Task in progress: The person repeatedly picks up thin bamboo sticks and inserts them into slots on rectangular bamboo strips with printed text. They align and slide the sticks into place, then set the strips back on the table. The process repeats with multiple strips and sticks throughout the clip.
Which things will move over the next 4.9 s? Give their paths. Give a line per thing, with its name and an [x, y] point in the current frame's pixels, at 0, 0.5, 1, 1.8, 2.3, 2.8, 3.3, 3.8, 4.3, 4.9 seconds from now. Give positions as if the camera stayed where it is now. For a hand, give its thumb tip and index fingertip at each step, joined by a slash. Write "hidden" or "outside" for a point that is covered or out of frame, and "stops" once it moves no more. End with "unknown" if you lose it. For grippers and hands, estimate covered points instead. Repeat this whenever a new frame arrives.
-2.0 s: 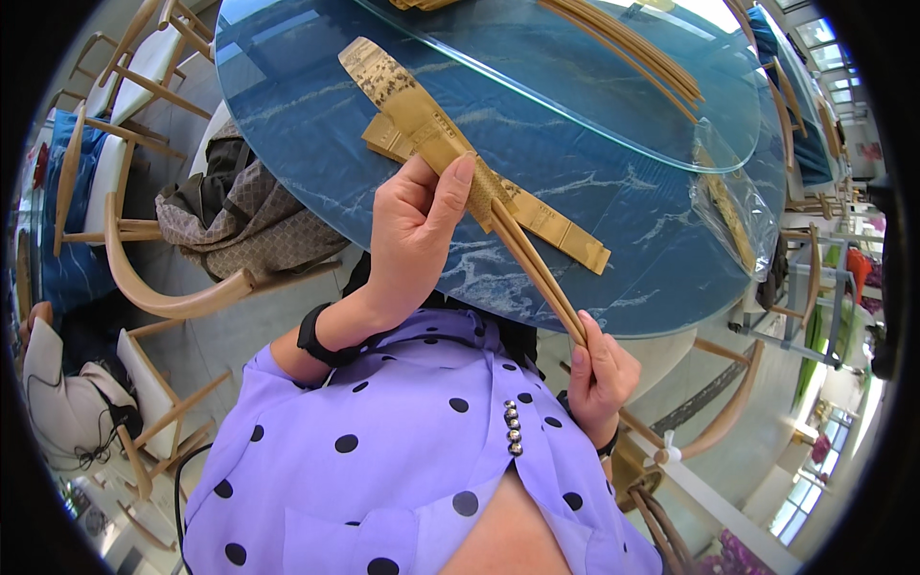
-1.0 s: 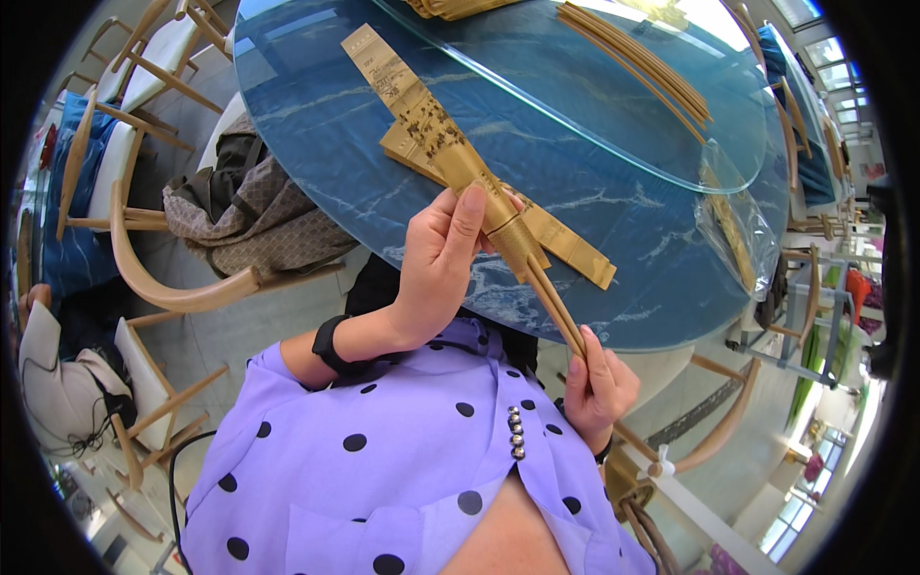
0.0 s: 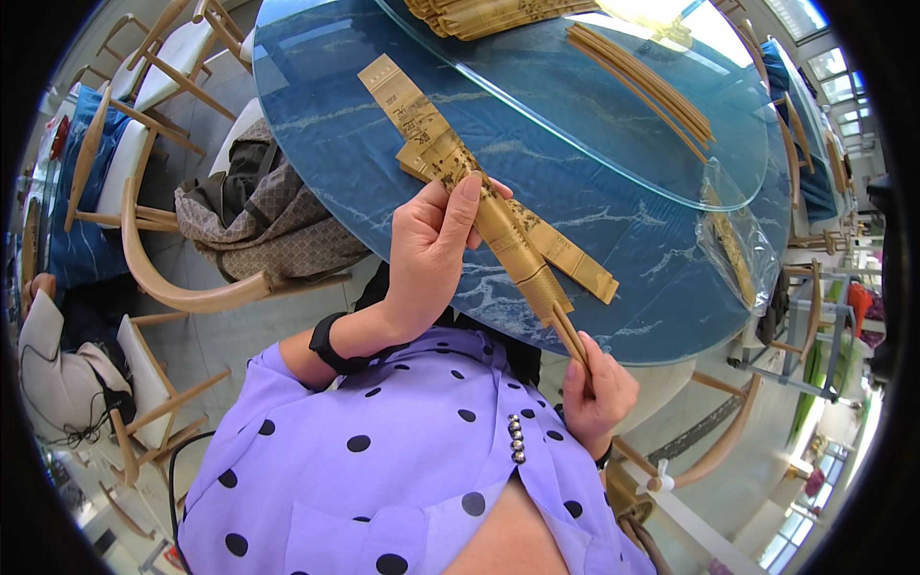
gold printed paper chopstick sleeve: [463, 172] [459, 183] [465, 188] [455, 182] [462, 192] [450, 191] [463, 199] [463, 195] [467, 201] [462, 208]
pair of bamboo chopsticks: [565, 328] [566, 338] [569, 344] [565, 335] [569, 340] [553, 336] [569, 337] [573, 341] [562, 338] [521, 356]
left hand: [469, 176]/[505, 194] [462, 177]/[506, 201] [468, 179]/[505, 205] [439, 165]/[489, 189] [452, 174]/[496, 197] [427, 152]/[464, 174] [444, 166]/[486, 189] [445, 167]/[491, 200] [449, 163]/[485, 193] [450, 159]/[477, 191]
right hand: [568, 355]/[583, 329] [562, 353]/[577, 327] [559, 349]/[575, 322] [563, 353]/[573, 340] [562, 350]/[573, 338] [551, 357]/[573, 333] [564, 348]/[576, 326] [564, 347]/[577, 324] [557, 349]/[575, 328] [524, 375]/[528, 361]

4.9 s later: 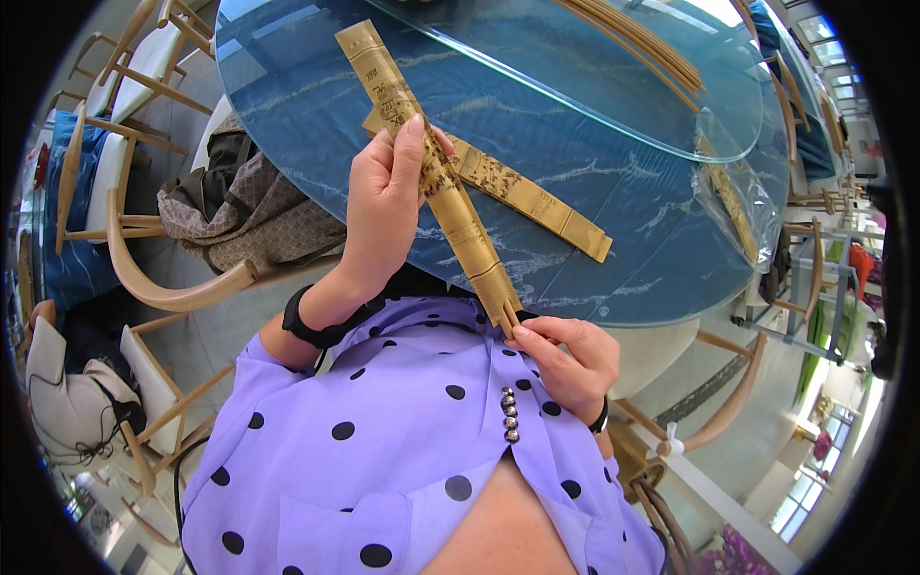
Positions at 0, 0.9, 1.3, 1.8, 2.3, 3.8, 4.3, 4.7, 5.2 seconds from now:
gold printed paper chopstick sleeve: [433, 170] [449, 172] [464, 158] [476, 168] [513, 138] hidden hidden hidden hidden
bunch of loose bamboo chopsticks: [637, 36] [637, 36] [637, 36] [637, 36] [637, 36] [619, 27] [611, 42] [615, 52] [618, 42]
left hand: [414, 119]/[448, 150] [449, 146]/[468, 187] [468, 139]/[494, 157] [485, 160]/[496, 184] [519, 176]/[527, 173] [422, 185]/[432, 152] [446, 234]/[452, 211] [459, 232]/[468, 213] [457, 234]/[466, 219]
right hand: [516, 344]/[519, 328] [502, 334]/[502, 323] [484, 312]/[501, 286] [485, 320]/[489, 295] [490, 313]/[490, 286] [639, 61]/[654, 40] [610, 58]/[627, 32] [606, 74]/[626, 40] [615, 82]/[616, 63]

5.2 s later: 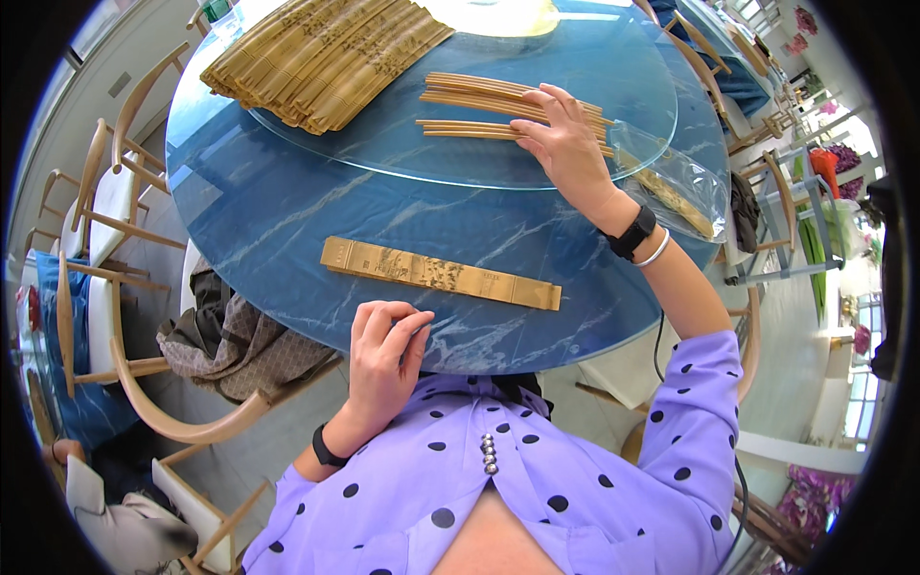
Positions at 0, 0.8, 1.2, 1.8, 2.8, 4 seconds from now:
gold printed paper chopstick sleeve: [441, 275] [441, 275] [441, 275] [441, 275] [443, 274] [415, 321]
pair of bamboo chopsticks: [506, 134] [517, 147] [525, 151] [534, 315] [592, 322] [555, 329]
left hand: [425, 330]/[428, 316] [428, 328]/[430, 317] [433, 326]/[435, 314] [449, 319]/[432, 296] [481, 294]/[481, 263] [507, 372]/[494, 328]
right hand: [522, 140]/[517, 122] [519, 151]/[525, 141] [521, 149]/[528, 142] [512, 316]/[529, 298] [583, 313]/[580, 308] [514, 352]/[506, 345]

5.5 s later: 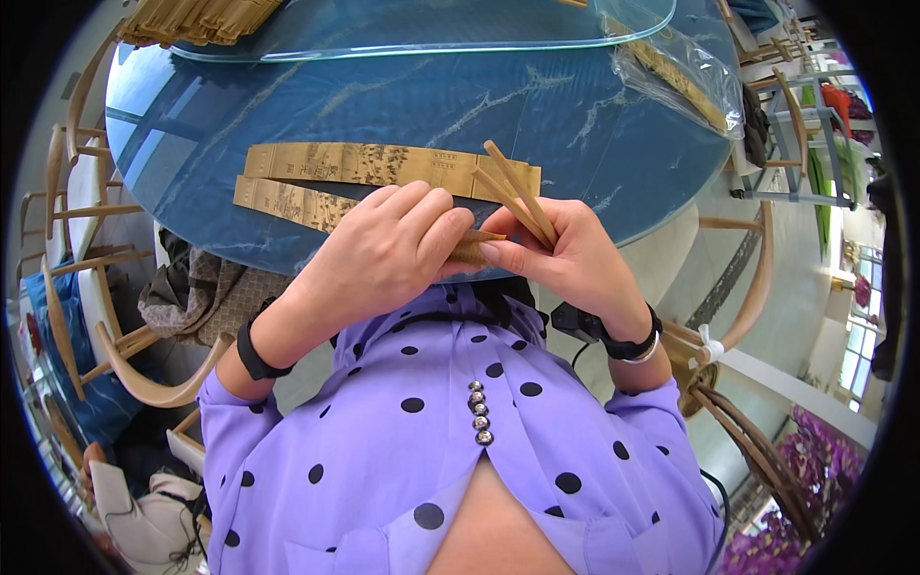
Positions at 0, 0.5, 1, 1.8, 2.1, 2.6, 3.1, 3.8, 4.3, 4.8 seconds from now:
gold printed paper chopstick sleeve: [359, 218] [350, 205] [352, 201] [296, 149] [307, 142] [159, 162] [200, 136] [210, 155] [226, 162] [234, 166]
pair of bamboo chopsticks: [549, 241] [595, 235] [586, 247] [494, 238] [483, 235] [407, 202] [423, 201] [423, 214] [439, 227] [457, 240]
left hand: [471, 262]/[457, 224] [451, 249]/[440, 192] [460, 245]/[445, 190] [366, 196]/[390, 228] [382, 193]/[398, 208] [180, 193]/[230, 160] [218, 161]/[299, 133] [214, 161]/[300, 151] [253, 176]/[335, 172] [251, 180]/[330, 170]
right hand: [485, 252]/[490, 243] [540, 249]/[576, 216] [521, 252]/[538, 216] [464, 235]/[462, 183] [447, 233]/[442, 172] [500, 268]/[498, 209] [509, 270]/[501, 224] [503, 271]/[493, 228] [495, 275]/[485, 233] [492, 274]/[482, 233]

